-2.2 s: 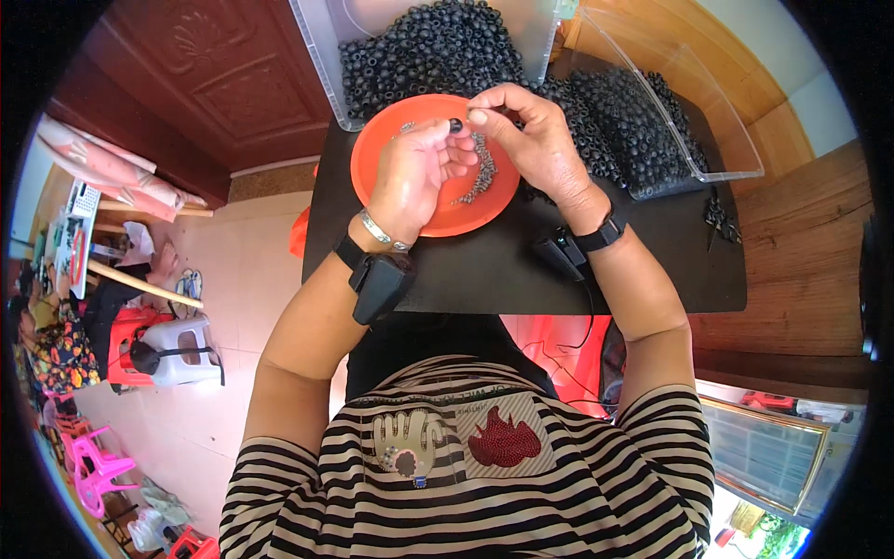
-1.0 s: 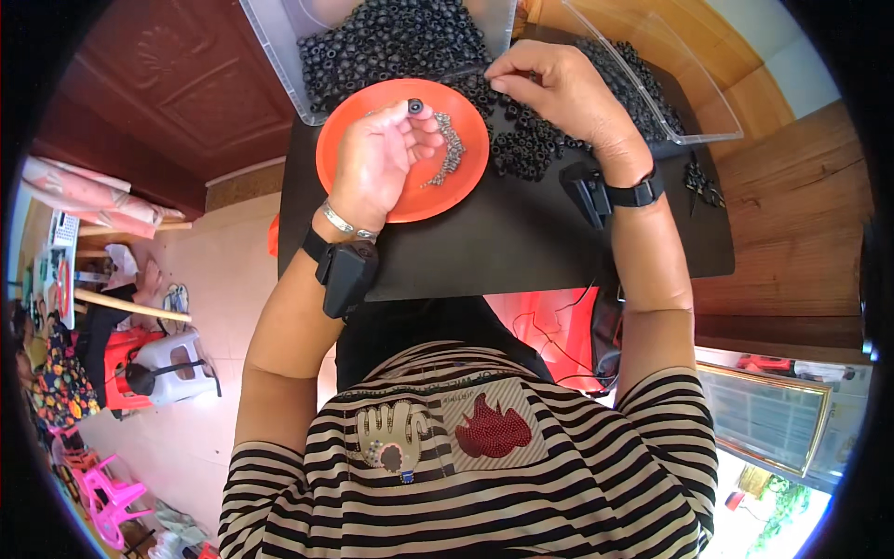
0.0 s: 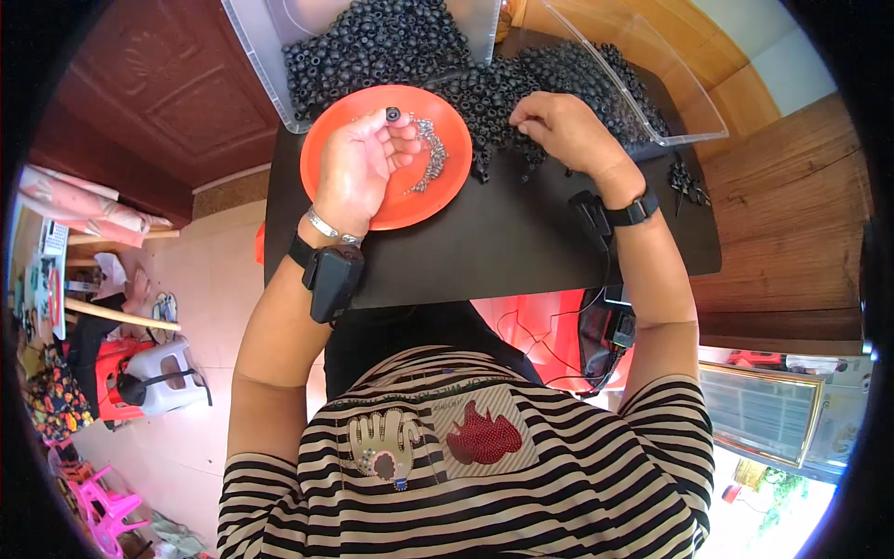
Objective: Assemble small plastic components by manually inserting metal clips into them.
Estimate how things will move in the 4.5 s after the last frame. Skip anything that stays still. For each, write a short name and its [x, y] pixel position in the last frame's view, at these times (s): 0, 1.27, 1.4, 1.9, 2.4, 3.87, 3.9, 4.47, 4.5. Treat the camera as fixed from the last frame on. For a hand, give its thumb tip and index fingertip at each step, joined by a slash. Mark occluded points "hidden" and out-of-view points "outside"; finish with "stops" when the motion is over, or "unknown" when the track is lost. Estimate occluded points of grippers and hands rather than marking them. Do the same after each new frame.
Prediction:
black plastic housing: [393, 113] [398, 111] [388, 110] [384, 110] [388, 111] [406, 119] [408, 119] stops
small black plastic ring: hidden [425, 93] [423, 101] [427, 102] [412, 112] [421, 103] [421, 103] [414, 113] [415, 113]
left hand: [380, 113]/[400, 119] [379, 110]/[404, 118] [373, 108]/[398, 115] [370, 110]/[393, 116] [372, 112]/[395, 115] [391, 115]/[410, 121] [391, 115]/[411, 121] [399, 121]/[416, 124] [399, 120]/[416, 124]
right hand: [524, 123]/[520, 120] [432, 98]/[420, 87] [428, 107]/[415, 90] [433, 105]/[420, 97] [419, 119]/[408, 111] [429, 106]/[419, 95] [429, 104]/[420, 94] [425, 117]/[414, 108] [426, 117]/[415, 107]

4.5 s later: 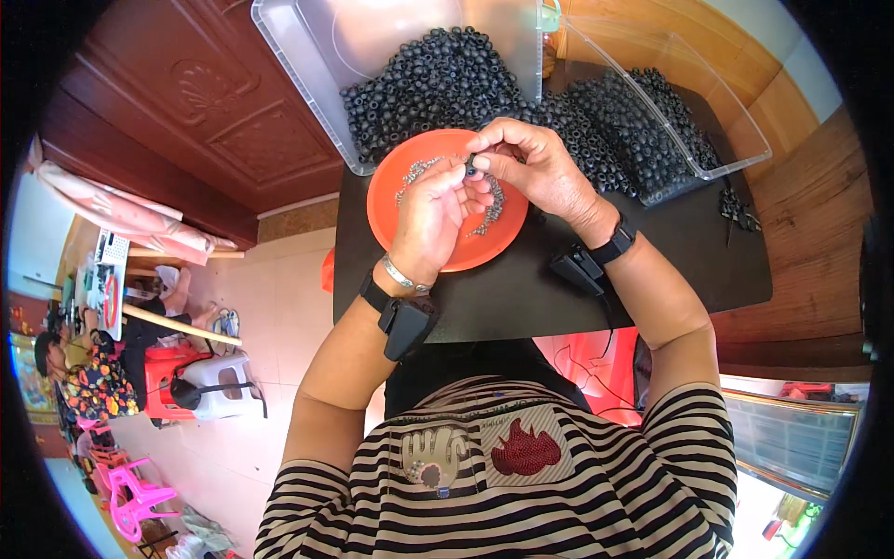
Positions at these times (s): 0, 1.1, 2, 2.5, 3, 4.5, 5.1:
left hand: [457, 166]/[473, 169] [454, 160]/[471, 160] [456, 161]/[481, 161] [453, 161]/[477, 170] [456, 159]/[478, 157] [455, 163]/[476, 164] [435, 157]/[455, 159]
right hand: [481, 163]/[470, 153] [471, 179]/[466, 149] [481, 160]/[472, 153] [481, 157]/[473, 153] [475, 180]/[471, 151] [478, 180]/[475, 154] [521, 111]/[529, 91]

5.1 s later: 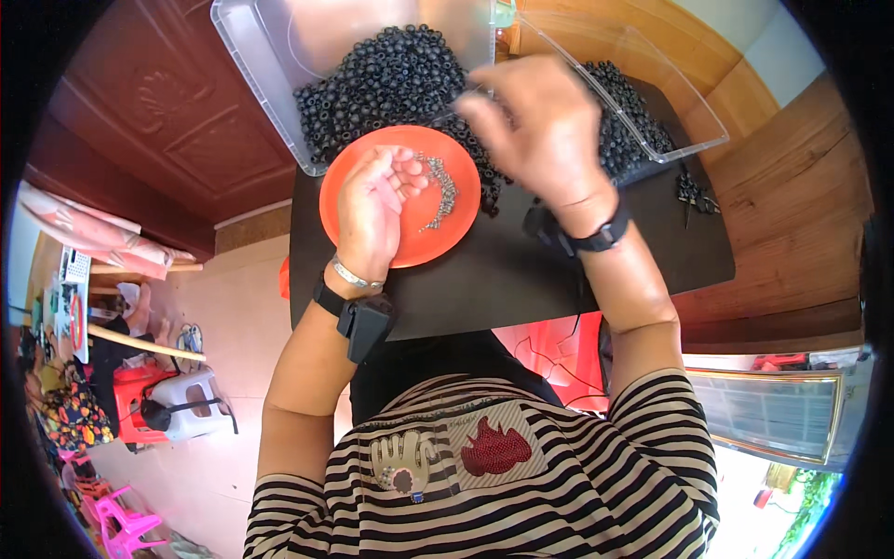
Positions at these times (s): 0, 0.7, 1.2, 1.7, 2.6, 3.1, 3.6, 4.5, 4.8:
black plastic housing: hidden hidden [468, 127] [437, 164] [430, 164] [405, 156] [386, 151] [422, 155] [425, 159]
left hand: [387, 153]/[407, 154] [393, 152]/[410, 159] [399, 156]/[417, 162] [420, 161]/[442, 162] [417, 161]/[434, 168] [389, 153]/[411, 164] [373, 150]/[395, 155] [407, 155]/[430, 159] [410, 156]/[434, 161]
right hand: [472, 102]/[481, 83] [494, 138]/[489, 131] [472, 139]/[470, 124] [444, 176]/[434, 151] [442, 170]/[441, 154] [463, 131]/[469, 127] [458, 157]/[456, 152] [441, 140]/[430, 140] [430, 148]/[424, 149]

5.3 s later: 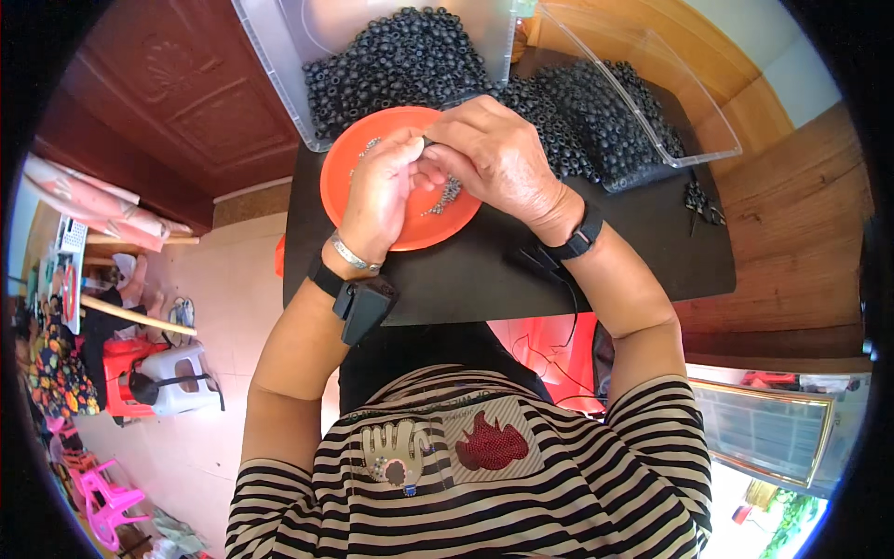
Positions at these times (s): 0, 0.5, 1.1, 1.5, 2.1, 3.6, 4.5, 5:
black plastic housing: [427, 143] [409, 137] [411, 135] [434, 139] stops
small black plastic ring: hidden hidden hidden [476, 129] [454, 137] [447, 130] [438, 133] hidden
left hand: [414, 139]/[433, 144] [391, 131]/[413, 141] [394, 134]/[415, 141] [417, 138]/[441, 144] [417, 135]/[440, 144] [419, 138]/[443, 148] [420, 140]/[441, 143] [418, 141]/[440, 140]
right hand: [443, 152]/[437, 134] [519, 115]/[519, 112] [501, 147]/[499, 135] [480, 139]/[473, 126] [459, 147]/[450, 135] [458, 134]/[445, 123] [445, 150]/[447, 127] [441, 161]/[446, 131]

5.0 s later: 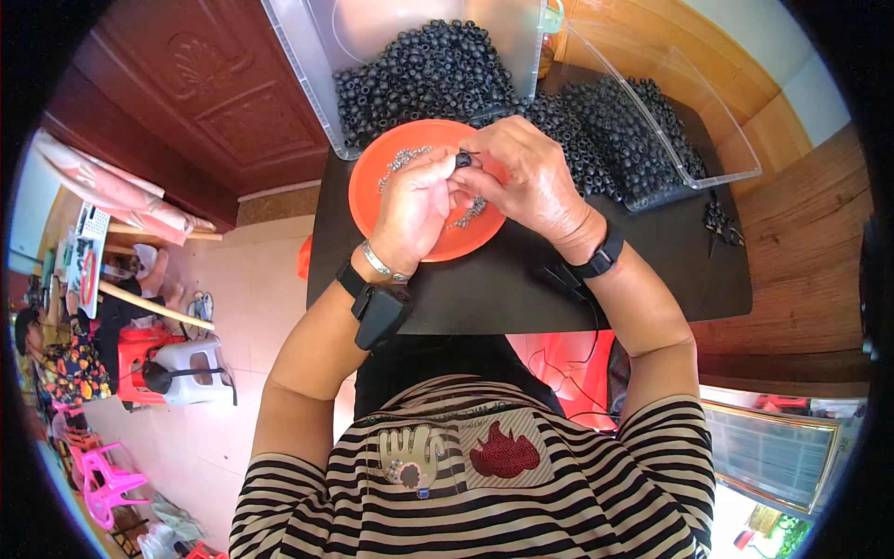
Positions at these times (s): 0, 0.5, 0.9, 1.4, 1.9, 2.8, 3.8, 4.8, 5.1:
right hand: [467, 176]/[472, 147] [468, 174]/[471, 153] [470, 163]/[477, 152] [619, 59]/[621, 44] [523, 139]/[521, 130] [461, 165]/[457, 141] [464, 161]/[466, 144] [471, 160]/[471, 152] [476, 167]/[479, 161]

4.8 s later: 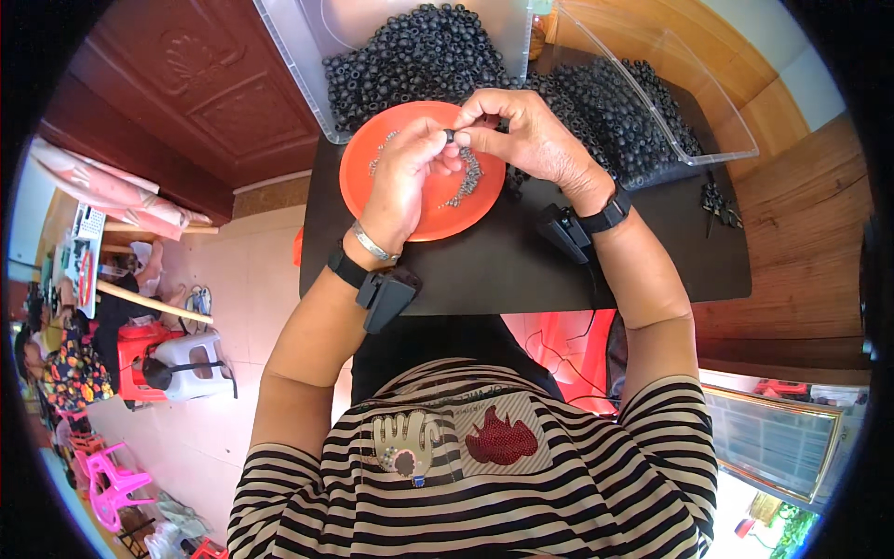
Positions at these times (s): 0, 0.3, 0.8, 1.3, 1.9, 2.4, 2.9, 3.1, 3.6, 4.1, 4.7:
black plastic housing: [450, 136] [456, 140] [450, 139] [408, 112] [390, 109] [437, 126] [442, 131] [437, 130] [410, 116] [415, 117] [448, 127]
small black plastic ring: hidden hidden hidden [458, 128] hidden hidden hidden hidden [457, 161] [448, 152] [456, 113]
left hand: [435, 131]/[452, 138] [445, 138]/[459, 145] [441, 136]/[451, 147] [404, 115]/[419, 123] [378, 112]/[395, 113] [422, 126]/[444, 130] [431, 130]/[450, 136] [423, 127]/[443, 129] [396, 115]/[418, 119] [402, 116]/[422, 121] [435, 125]/[451, 132]
right hand: [461, 139]/[462, 130] [466, 145]/[469, 139] [458, 144]/[460, 137] [464, 134]/[465, 123] [445, 187]/[442, 181] [464, 108]/[451, 107] [453, 128]/[446, 120] [449, 135]/[439, 119] [461, 149]/[466, 141] [461, 151]/[459, 141] [465, 119]/[456, 109]

